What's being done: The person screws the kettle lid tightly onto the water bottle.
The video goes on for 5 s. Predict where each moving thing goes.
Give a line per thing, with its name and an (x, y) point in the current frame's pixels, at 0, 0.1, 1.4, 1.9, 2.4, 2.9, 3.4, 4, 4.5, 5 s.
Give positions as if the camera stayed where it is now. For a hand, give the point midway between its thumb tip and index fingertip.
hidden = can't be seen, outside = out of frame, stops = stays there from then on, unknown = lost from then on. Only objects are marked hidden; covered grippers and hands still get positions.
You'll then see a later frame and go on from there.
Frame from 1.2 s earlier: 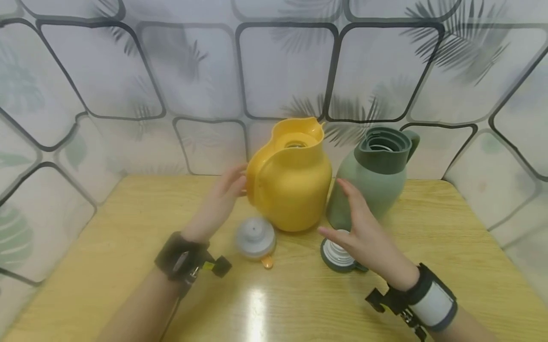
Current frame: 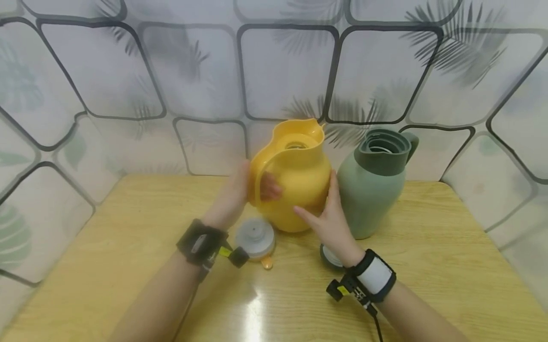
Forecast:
yellow thermos jug: (293, 179) (293, 178) (294, 179) (294, 178) (293, 170) (293, 168) (300, 174) (302, 183) (304, 192) (307, 196)
left hand: (263, 170) (263, 170) (267, 178) (268, 175) (266, 171) (268, 180) (280, 197) (284, 207) (288, 217) (290, 224)
right hand: (315, 186) (315, 185) (313, 181) (313, 181) (315, 174) (320, 176) (331, 183) (333, 190) (335, 199) (336, 204)

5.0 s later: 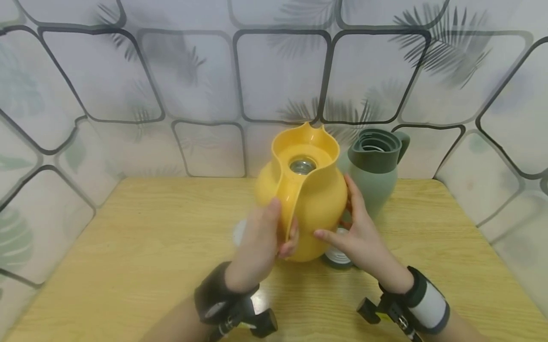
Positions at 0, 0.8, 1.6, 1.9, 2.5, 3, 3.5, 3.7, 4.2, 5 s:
yellow thermos jug: (301, 194) (306, 204) (310, 217) stops
left hand: (286, 220) (293, 233) (302, 249) (304, 257) (307, 264) (313, 261) (323, 259) stops
right hand: (331, 201) (336, 211) (339, 224) (340, 227) (339, 229) (338, 225) (338, 221) stops

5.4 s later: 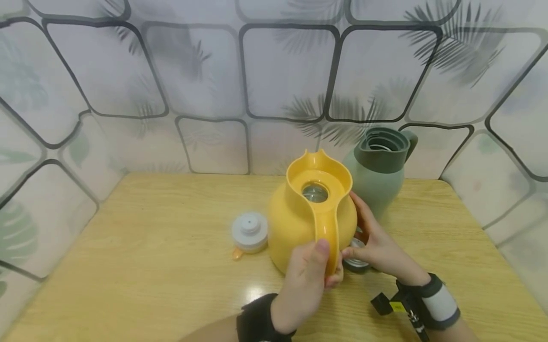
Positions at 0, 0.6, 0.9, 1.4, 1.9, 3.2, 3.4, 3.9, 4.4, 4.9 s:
left hand: (330, 258) (330, 259) (334, 258) (331, 260) (269, 202) (260, 206) (261, 209) (263, 212) (265, 214) (267, 226)
right hand: (343, 220) (343, 220) (343, 221) (345, 222) (372, 216) (322, 244) (323, 246) (331, 252) stops

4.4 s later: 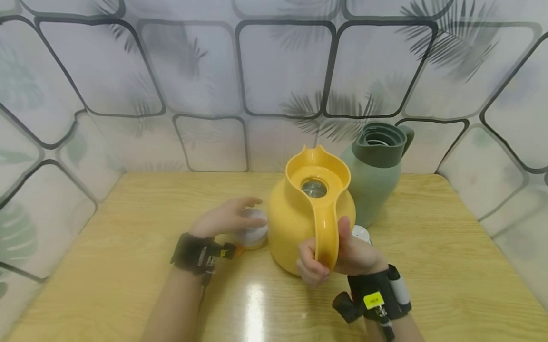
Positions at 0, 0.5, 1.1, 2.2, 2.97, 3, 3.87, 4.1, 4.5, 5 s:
yellow and white lid: (254, 231) (257, 226) (259, 226) (247, 217) (247, 177) (247, 173) (259, 133) (264, 125) (272, 109) (287, 101)
left hand: (264, 211) (266, 223) (268, 230) (254, 210) (253, 175) (252, 172) (255, 125) (265, 115) (276, 105) (289, 99)

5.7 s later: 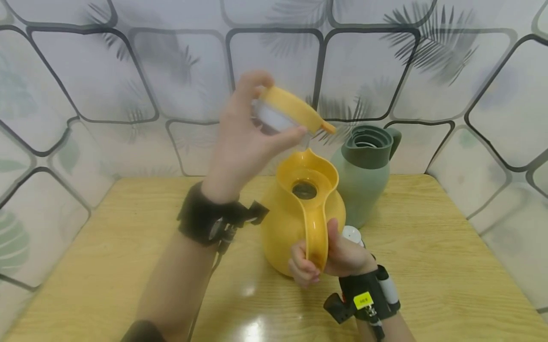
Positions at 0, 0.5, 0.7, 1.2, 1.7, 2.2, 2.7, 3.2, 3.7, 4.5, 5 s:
yellow and white lid: (286, 113) (293, 121) (295, 128) (299, 139) (305, 155) (308, 164) (309, 168) (309, 169) stops
left hand: (290, 110) (292, 121) (292, 128) (296, 145) (301, 161) (309, 165) (315, 174) stops

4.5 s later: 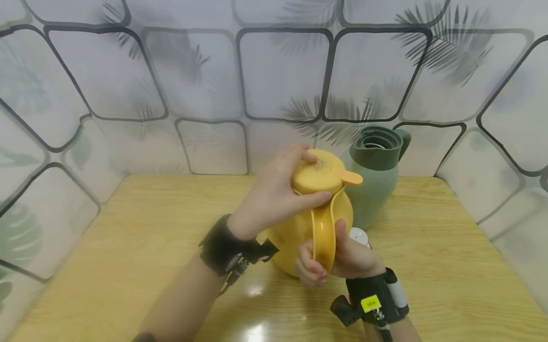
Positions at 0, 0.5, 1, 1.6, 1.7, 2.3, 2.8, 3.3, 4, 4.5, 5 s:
left hand: (324, 175) (324, 177) (324, 178) (327, 164) (328, 163) (319, 176) stops

